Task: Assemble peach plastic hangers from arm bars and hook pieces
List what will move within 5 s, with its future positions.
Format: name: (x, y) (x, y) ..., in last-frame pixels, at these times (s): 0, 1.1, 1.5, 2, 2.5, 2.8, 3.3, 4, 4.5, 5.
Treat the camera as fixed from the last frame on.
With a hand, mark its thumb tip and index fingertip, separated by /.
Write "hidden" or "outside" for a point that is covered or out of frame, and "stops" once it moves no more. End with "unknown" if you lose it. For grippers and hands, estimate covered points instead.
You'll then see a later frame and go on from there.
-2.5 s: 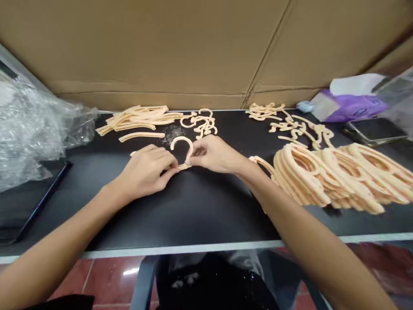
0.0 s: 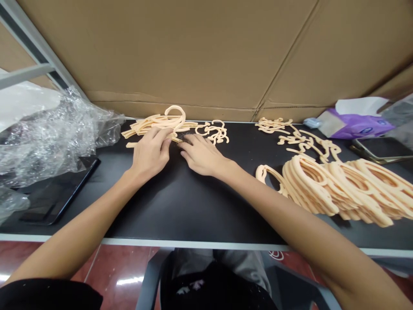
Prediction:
peach plastic hanger with hook: (173, 131) (178, 135) (185, 148) (189, 152) (188, 157) (187, 158) (187, 157) (195, 157) (196, 161) (193, 161)
peach hanger arm bar: (177, 140) (189, 153) (196, 159) (206, 153) (204, 155) (203, 156) (203, 157) (221, 151) (219, 151) (216, 154)
left hand: (169, 139)/(174, 132) (175, 143)/(179, 137) (183, 153)/(186, 148) (187, 157)/(189, 152) (188, 155)/(190, 154) (186, 155)/(189, 155) (190, 160)/(194, 159) (192, 162)/(197, 162) (191, 165)/(196, 166) (190, 166)/(190, 167)
right hand: (182, 152)/(178, 146) (190, 162)/(193, 162) (200, 160)/(199, 161) (212, 152)/(207, 154) (202, 161)/(207, 165) (207, 158)/(206, 160) (209, 155)/(205, 159) (209, 155)/(204, 160) (206, 158)/(204, 165) (203, 159)/(204, 166)

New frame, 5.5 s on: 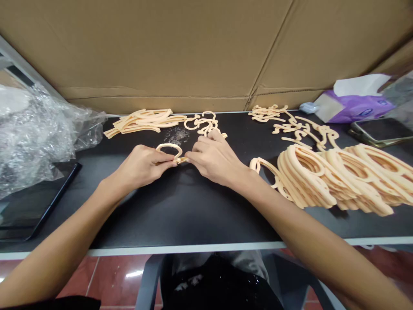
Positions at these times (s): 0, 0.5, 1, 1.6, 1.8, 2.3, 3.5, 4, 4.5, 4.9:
peach plastic hanger with hook: (176, 158) (178, 159) (175, 156) (175, 155) (174, 149) (187, 151) (189, 148) (189, 148) (189, 149) (186, 149)
peach hanger arm bar: (200, 150) (199, 151) (197, 149) (199, 149) (196, 148) (197, 157) (214, 154) (214, 154) (215, 155) (211, 157)
left hand: (177, 162)/(175, 165) (174, 164)/(171, 170) (175, 162)/(171, 170) (177, 161)/(175, 166) (176, 155)/(176, 157) (179, 160)/(181, 154) (205, 200)/(209, 174) (206, 200)/(209, 175) (189, 172)/(193, 158) (172, 157)/(179, 151)
right hand: (189, 156)/(192, 161) (191, 158)/(195, 164) (196, 154)/(193, 159) (194, 152)/(192, 159) (192, 150)/(193, 157) (198, 153)/(201, 160) (214, 201)/(210, 184) (244, 204)/(229, 200) (281, 126)/(280, 126) (282, 114)/(286, 115)

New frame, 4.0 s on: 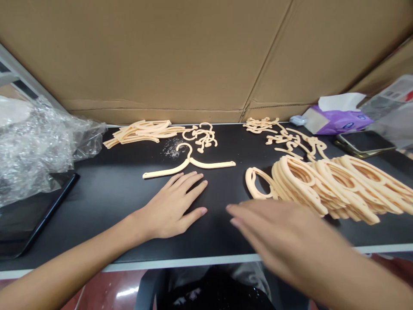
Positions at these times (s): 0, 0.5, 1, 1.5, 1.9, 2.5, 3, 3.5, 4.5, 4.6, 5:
peach plastic hanger with hook: (188, 158) (188, 159) (185, 159) (177, 157) (177, 157) (171, 164) (156, 167) (155, 168) (149, 173) (149, 174) (150, 171)
peach hanger arm bar: (213, 164) (214, 166) (209, 167) (201, 165) (202, 165) (194, 183) (193, 182) (193, 185) stops
peach notched hanger end piece: hidden hidden (277, 127) (261, 141) (233, 166) (209, 170) (212, 182) (210, 186) (209, 187) (207, 186) (204, 186)
left hand: (206, 210)/(208, 185) (188, 182)/(192, 169) (172, 167)/(179, 161) (165, 165)/(173, 158) (183, 177)/(191, 164) (191, 185)/(197, 183) (187, 182)/(192, 184) (186, 184)/(190, 189) stops
right hand: (243, 215)/(228, 210) (275, 137)/(273, 138) (275, 127)/(279, 128) unknown

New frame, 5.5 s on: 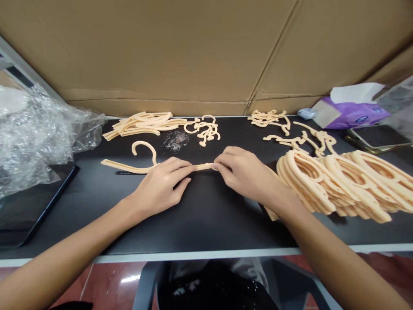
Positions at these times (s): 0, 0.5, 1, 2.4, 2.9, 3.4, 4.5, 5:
peach plastic hanger with hook: (155, 164) (161, 159) (166, 154) (190, 160) (178, 176) (193, 159) (215, 149) (215, 149)
peach hanger arm bar: (197, 168) (197, 170) (193, 168) (217, 164) (227, 164) (223, 165) (239, 152) (237, 149)
peach notched hanger end piece: (215, 166) (225, 166) (229, 164) hidden (250, 155) (258, 152) (275, 145) (272, 141)
peach notched hanger end piece: (284, 140) (284, 140) hidden (222, 131) (169, 150) (154, 137) (154, 160) (158, 165)
left hand: (189, 178)/(197, 171) (190, 179)/(197, 171) (175, 171)/(181, 169) (182, 163)/(183, 151) (171, 152)/(176, 151) (154, 139)/(157, 140) (164, 159)/(164, 159) (164, 165)/(164, 166)
right hand: (217, 164)/(215, 171) (231, 155)/(226, 162) unknown

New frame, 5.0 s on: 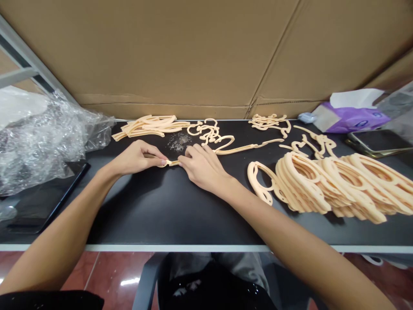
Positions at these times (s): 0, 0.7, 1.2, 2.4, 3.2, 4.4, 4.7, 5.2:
peach plastic hanger with hook: (216, 150) (214, 149) (213, 150) (213, 127) (214, 134) (202, 107) (206, 102) (188, 125)
peach hanger arm bar: (236, 150) (235, 149) (238, 153) (237, 145) (244, 124) (221, 125) (223, 121) (208, 133)
peach notched hanger end piece: (269, 142) (268, 140) (277, 145) (264, 148) (304, 81) hidden hidden hidden
peach notched hanger end piece: (162, 163) (162, 166) (164, 165) (157, 149) (153, 150) (140, 131) (136, 128) hidden
left hand: (168, 164)/(167, 164) (169, 166)/(165, 171) (169, 165)/(167, 168) (167, 148)/(166, 148) (165, 151)/(164, 150) (153, 133)/(148, 129) (147, 129)/(145, 147) (174, 157)/(175, 143)
right hand: (181, 161)/(183, 165) (182, 163)/(183, 167) (182, 163)/(182, 168) (184, 150)/(182, 149) (278, 102)/(249, 107) (231, 112)/(234, 121) (236, 110)/(238, 119) (220, 118)/(223, 125)

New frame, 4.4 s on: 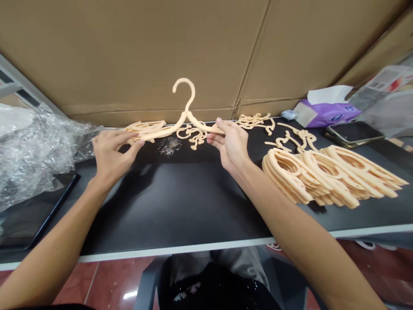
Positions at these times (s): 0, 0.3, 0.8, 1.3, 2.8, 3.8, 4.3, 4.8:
peach plastic hanger with hook: (187, 113) (190, 108) (175, 130) (175, 137) (174, 174) (215, 187) (253, 182) (251, 182)
peach hanger arm bar: (206, 128) (208, 125) (195, 136) (196, 142) (184, 181) hidden hidden hidden
left hand: (141, 140)/(138, 137) (136, 137)/(135, 154) (165, 162)/(165, 148) (148, 149)/(140, 136) (176, 186)/(179, 150) (174, 174)/(176, 152) (176, 178)/(178, 156) (176, 179)/(178, 158)
right hand: (215, 116)/(218, 124) (218, 113)/(221, 122) (205, 122)/(208, 128) (205, 132)/(205, 133) (182, 157)/(184, 162) (221, 200)/(230, 189) (256, 194)/(277, 191) (252, 192)/(257, 182)

